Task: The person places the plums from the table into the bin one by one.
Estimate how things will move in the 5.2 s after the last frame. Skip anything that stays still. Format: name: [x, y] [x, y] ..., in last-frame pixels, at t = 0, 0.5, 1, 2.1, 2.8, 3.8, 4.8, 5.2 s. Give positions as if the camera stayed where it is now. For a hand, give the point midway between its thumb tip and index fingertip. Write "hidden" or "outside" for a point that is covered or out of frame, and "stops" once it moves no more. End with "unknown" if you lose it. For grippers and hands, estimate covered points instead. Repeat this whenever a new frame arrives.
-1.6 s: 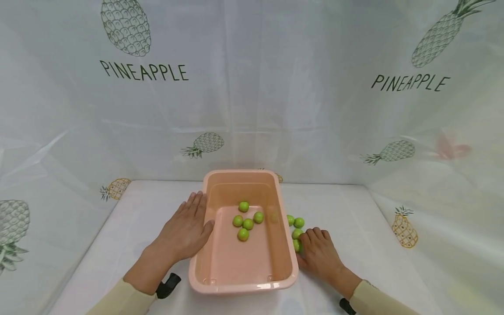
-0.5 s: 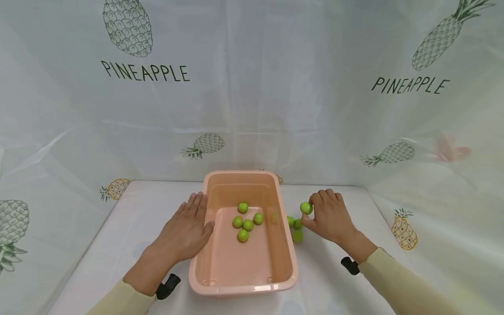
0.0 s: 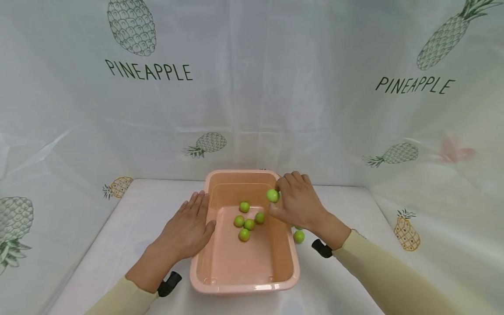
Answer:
green plum: [272, 195] [245, 216] [238, 222] [233, 243] stops
right hand: [279, 201] [250, 220] [243, 226] [247, 215] [307, 207] [306, 229] stops

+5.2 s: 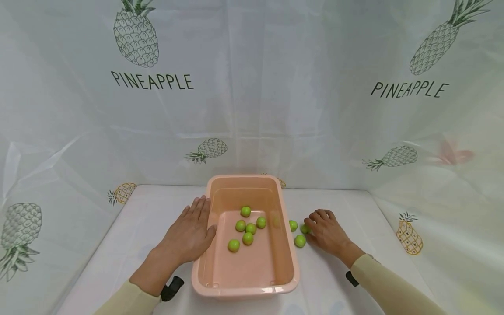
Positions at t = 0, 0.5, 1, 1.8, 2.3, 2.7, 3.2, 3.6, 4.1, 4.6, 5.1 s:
green plum: [305, 228] [314, 226] [315, 220] [278, 208] [266, 216] [262, 241] stops
right hand: [310, 232] [322, 230] [323, 223] [284, 212] [271, 221] [271, 220] [276, 213] [304, 208] [306, 236] [303, 244] [306, 244]

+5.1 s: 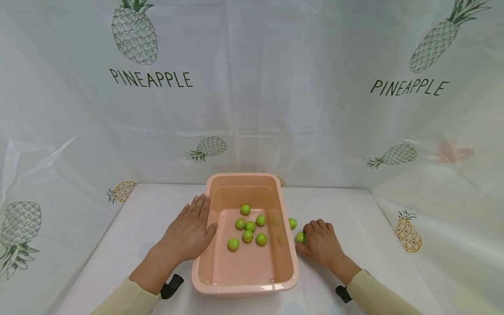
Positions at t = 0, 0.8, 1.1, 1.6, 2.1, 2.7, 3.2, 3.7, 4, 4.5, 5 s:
green plum: [301, 237] [305, 228] [306, 212] [269, 211] [248, 231] [248, 234] [247, 259] stops
right hand: [305, 242] [311, 232] [313, 217] [275, 215] [252, 237] [252, 237] [253, 235] [283, 199] [300, 212] [297, 227] [305, 225]

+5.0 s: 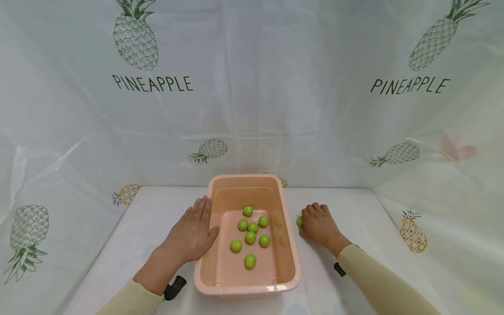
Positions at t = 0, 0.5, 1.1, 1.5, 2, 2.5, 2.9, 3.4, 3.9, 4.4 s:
green plum: [301, 221] [327, 215] [329, 212] [316, 196] [269, 193] [238, 217] [224, 226] stops
right hand: [308, 225] [338, 218] [341, 216] [327, 200] [280, 195] [246, 219] [244, 218] [271, 206] [286, 214] [295, 221]

